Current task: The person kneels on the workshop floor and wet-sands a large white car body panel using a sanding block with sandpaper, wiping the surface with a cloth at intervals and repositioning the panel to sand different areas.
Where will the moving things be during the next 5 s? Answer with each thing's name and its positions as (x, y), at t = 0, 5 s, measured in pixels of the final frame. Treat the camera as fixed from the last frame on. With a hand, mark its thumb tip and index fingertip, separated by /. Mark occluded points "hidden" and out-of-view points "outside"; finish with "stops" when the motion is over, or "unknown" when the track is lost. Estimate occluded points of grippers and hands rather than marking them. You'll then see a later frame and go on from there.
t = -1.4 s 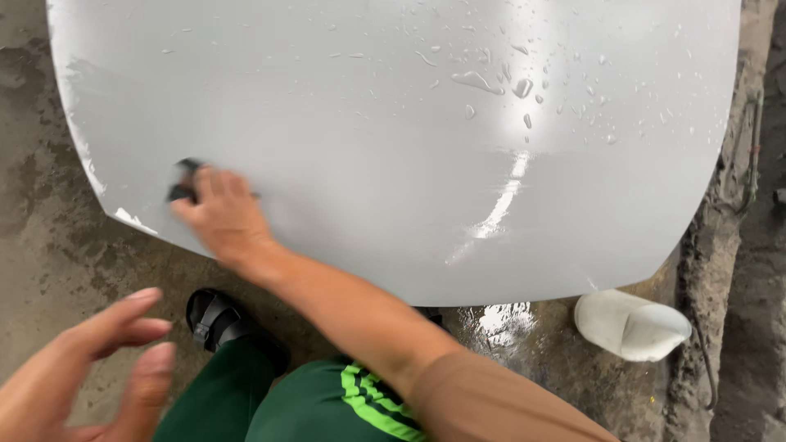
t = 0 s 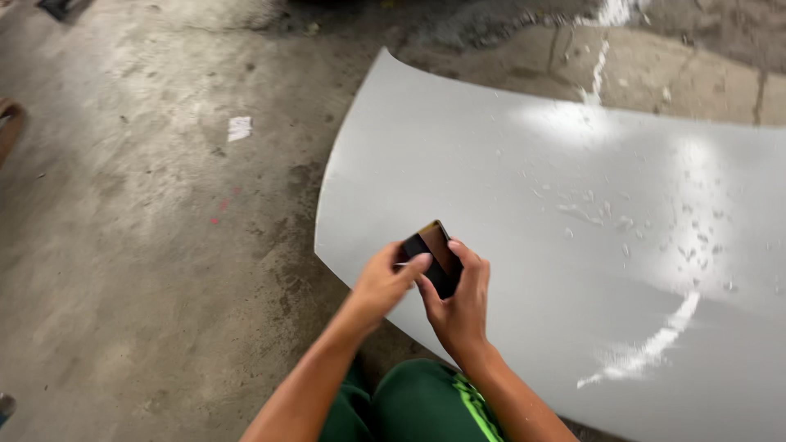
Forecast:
left hand: (421, 256)/(413, 248) (358, 363)/(355, 341)
right hand: (420, 276)/(450, 242) (617, 435)/(597, 414)

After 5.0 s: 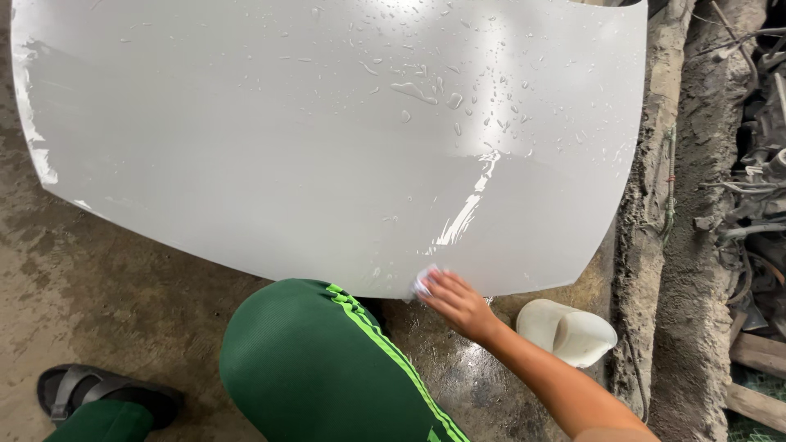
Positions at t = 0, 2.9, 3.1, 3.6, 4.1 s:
pale lavender cloth: (426, 281) (458, 144) (428, 211) (374, 179) (380, 196)
left hand: (106, 345)/(89, 315) outside outside outside outside
right hand: (436, 299)/(421, 289) (444, 155)/(452, 126) (403, 149)/(414, 155) (363, 221)/(361, 182) (380, 184)/(381, 181)

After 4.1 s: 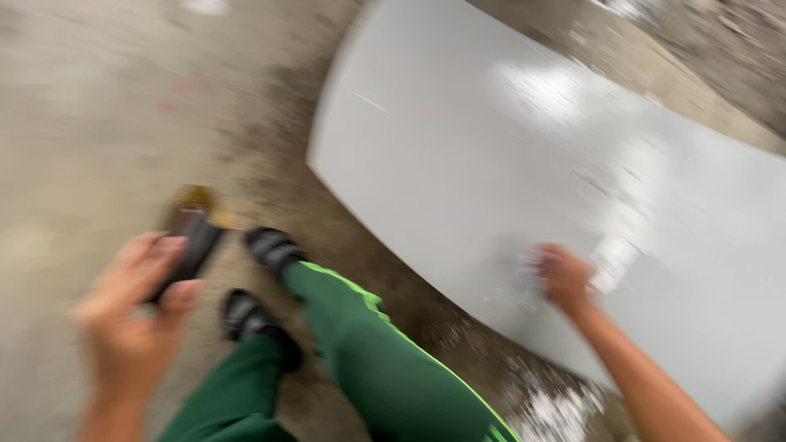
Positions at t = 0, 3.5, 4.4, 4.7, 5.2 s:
sanding block wrapped in black sandpaper: (187, 243) (148, 223) (161, 316) (158, 305) (161, 300)
pale lavender cloth: (532, 265) (599, 248) (436, 281) (569, 258) (501, 175)
left hand: (192, 280)/(168, 249) (161, 275)/(135, 244) (177, 347)/(149, 304) (177, 334)/(146, 292) (176, 333)/(145, 292)
right hand: (540, 255)/(539, 253) (634, 265)/(653, 242) (455, 287)/(442, 273) (544, 255)/(573, 253) (493, 181)/(502, 158)

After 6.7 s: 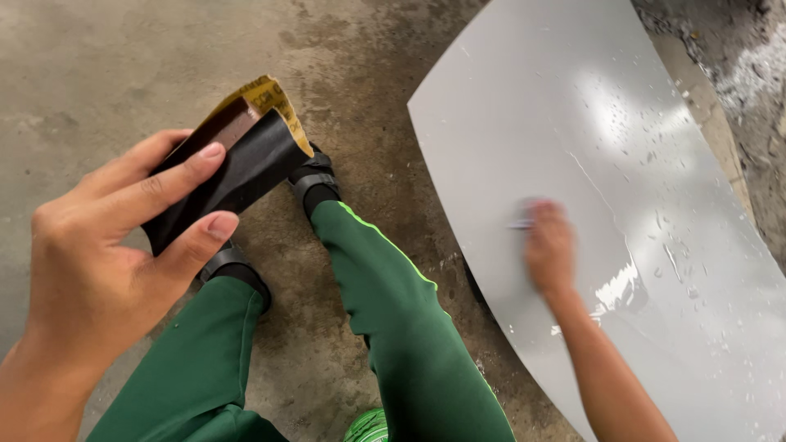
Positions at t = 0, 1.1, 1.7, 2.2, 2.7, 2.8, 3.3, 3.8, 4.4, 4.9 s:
sanding block wrapped in black sandpaper: (231, 162) (205, 130) (220, 131) (199, 136) (258, 97) (276, 115) (427, 131) (463, 166) (750, 339) outside
pale lavender cloth: (526, 217) (539, 120) (410, 112) (499, 49) (499, 157) (554, 257) outside outside stops
left hand: (232, 215)/(207, 149) (215, 195)/(183, 121) (225, 191)/(200, 119) (203, 191)/(175, 120) (257, 148)/(235, 86) (273, 153)/(255, 95) (404, 168)/(413, 132) (430, 193)/(456, 198) (684, 378)/(754, 331) outside
right hand: (535, 226)/(535, 201) (540, 122)/(558, 101) (414, 104)/(404, 96) (501, 44)/(512, 24) (506, 146)/(505, 159) (562, 257)/(560, 263) outside outside outside outside

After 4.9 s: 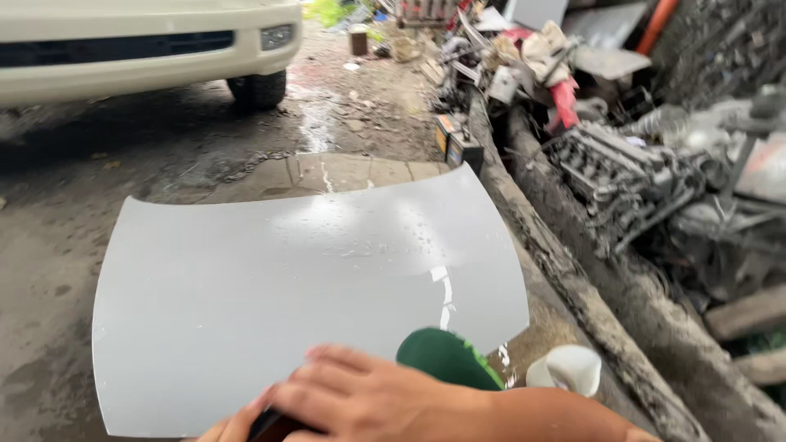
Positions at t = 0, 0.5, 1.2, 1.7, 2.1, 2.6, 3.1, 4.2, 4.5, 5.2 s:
sanding block wrapped in black sandpaper: (273, 424) (350, 315) (403, 240) (403, 245) (491, 229) (515, 277) (467, 281) (450, 279) (528, 258) (524, 258)
left hand: (327, 391)/(309, 339) (324, 318)/(305, 267) (383, 256)/(333, 214) (417, 228)/(399, 208) (452, 240)/(425, 209) (322, 367)/(317, 312) (320, 375)/(317, 319) (321, 380)/(314, 327) (319, 384)/(311, 332) (320, 378)/(317, 322)
right hand: outside/(270, 414) (367, 369)/(335, 348) (436, 249)/(430, 221) (417, 266)/(407, 246) (504, 238)/(499, 222) (510, 284)/(513, 273) (464, 295)/(463, 282) (451, 293)/(450, 281) (521, 259)/(526, 252) (512, 261)/(517, 254)

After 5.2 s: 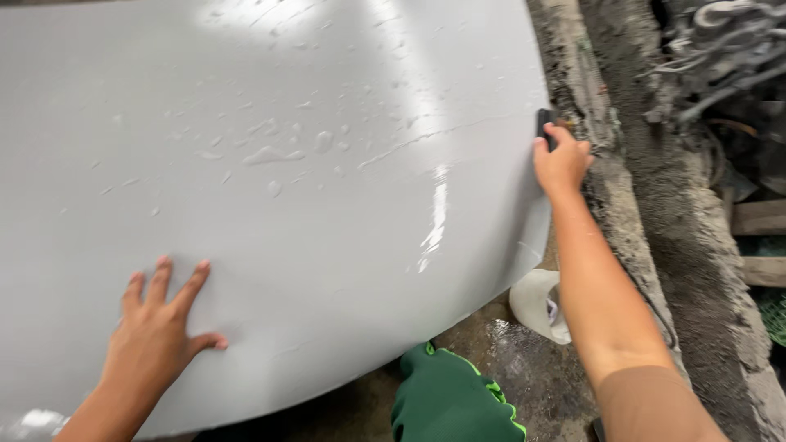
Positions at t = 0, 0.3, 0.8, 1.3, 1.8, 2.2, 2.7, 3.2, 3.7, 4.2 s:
sanding block wrapped in black sandpaper: (550, 131) (384, 167) (538, 142) (415, 151) (463, 142) (404, 145) (322, 169) (446, 133) (173, 192) (448, 136)
left hand: (223, 346)/(205, 265) (225, 345)/(206, 263) (227, 345)/(207, 259) (224, 344)/(204, 259) (226, 343)/(207, 264) (229, 340)/(209, 260) (237, 337)/(218, 256) (234, 315)/(217, 233) (219, 333)/(208, 250) (222, 332)/(211, 247)
right hand: (530, 136)/(541, 122) (376, 190)/(376, 165) (522, 152)/(534, 136) (412, 176)/(408, 153) (448, 157)/(454, 138) (403, 169)/(398, 146) (314, 193)/(312, 166) (421, 141)/(435, 118) (175, 219)/(159, 193) (432, 152)/(440, 134)

